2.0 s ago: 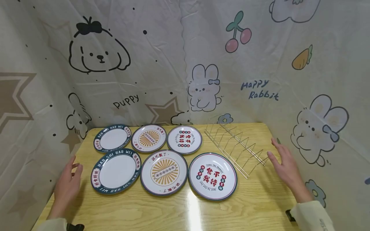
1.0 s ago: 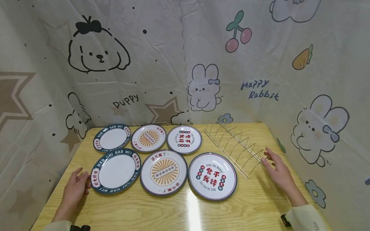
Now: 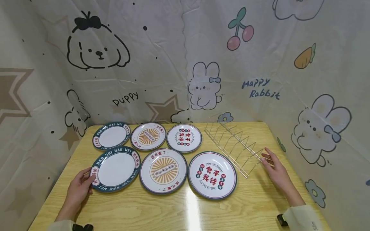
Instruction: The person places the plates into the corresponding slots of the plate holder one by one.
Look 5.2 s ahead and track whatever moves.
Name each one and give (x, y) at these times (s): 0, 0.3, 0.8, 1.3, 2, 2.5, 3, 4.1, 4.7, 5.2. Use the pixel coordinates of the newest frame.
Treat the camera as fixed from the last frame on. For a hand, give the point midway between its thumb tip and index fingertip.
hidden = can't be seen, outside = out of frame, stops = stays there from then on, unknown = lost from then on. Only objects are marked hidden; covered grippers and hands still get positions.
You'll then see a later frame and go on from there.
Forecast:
large green-rimmed plate: (116, 169) (115, 169) (116, 169) (115, 169) (112, 164) (121, 148) (150, 143) (181, 128) (186, 119) (193, 112)
left hand: (94, 170) (95, 170) (94, 170) (94, 168) (89, 161) (100, 150) (129, 144) (164, 130) (171, 123) (179, 116)

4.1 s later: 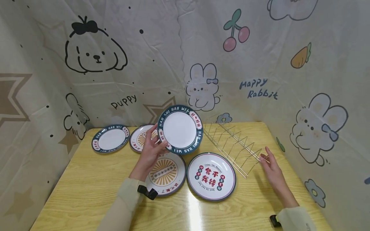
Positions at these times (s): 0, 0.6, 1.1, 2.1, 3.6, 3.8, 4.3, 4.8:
large green-rimmed plate: (180, 130) (184, 120) (191, 113) (199, 112) (205, 113) (206, 112) (208, 113) (210, 117)
left hand: (163, 132) (169, 125) (177, 117) (187, 116) (193, 118) (194, 118) (198, 118) (198, 120)

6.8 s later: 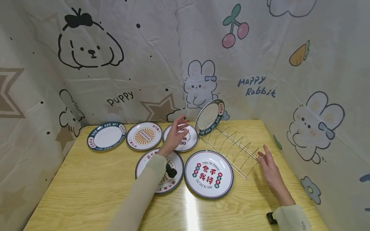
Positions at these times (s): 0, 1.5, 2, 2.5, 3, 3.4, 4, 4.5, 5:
small green-rimmed plate: (106, 136) (107, 136) (107, 136) (107, 139) (107, 142) (103, 143) (104, 139) (120, 136) (142, 134)
left hand: (186, 123) (93, 143) (94, 145) (94, 146) (94, 149) (90, 150) (93, 147) (109, 145) (130, 142)

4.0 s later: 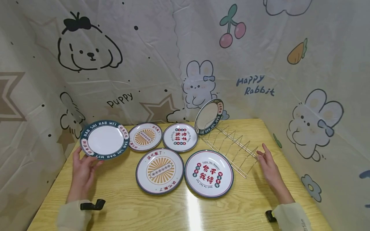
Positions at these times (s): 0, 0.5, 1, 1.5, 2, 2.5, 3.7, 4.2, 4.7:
small green-rimmed plate: (105, 140) (120, 137) (142, 134) (162, 133) (181, 129) (191, 125) (201, 122) (203, 124) (206, 124)
left hand: (94, 148) (109, 146) (130, 143) (150, 142) (168, 138) (178, 133) (191, 131) (193, 131) (196, 132)

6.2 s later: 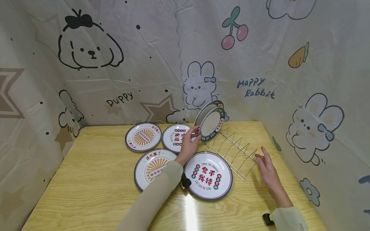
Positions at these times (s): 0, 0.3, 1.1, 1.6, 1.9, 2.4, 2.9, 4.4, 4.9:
left hand: (200, 131) (201, 130) (201, 131) (197, 131) (190, 131) (155, 138) (134, 158) (138, 169) (139, 172)

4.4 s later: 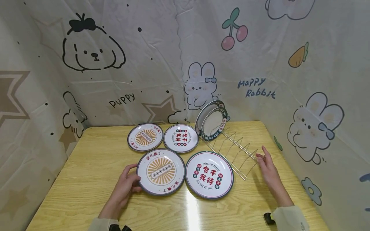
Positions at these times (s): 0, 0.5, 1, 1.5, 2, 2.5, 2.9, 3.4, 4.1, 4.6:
large orange sunburst plate: (161, 172) (161, 172) (157, 168) (160, 160) (166, 152) (174, 146) (180, 142) (187, 134) (199, 129) (206, 128)
left hand: (140, 169) (141, 172) (139, 171) (144, 166) (151, 160) (160, 155) (167, 151) (174, 144) (187, 138) (194, 137)

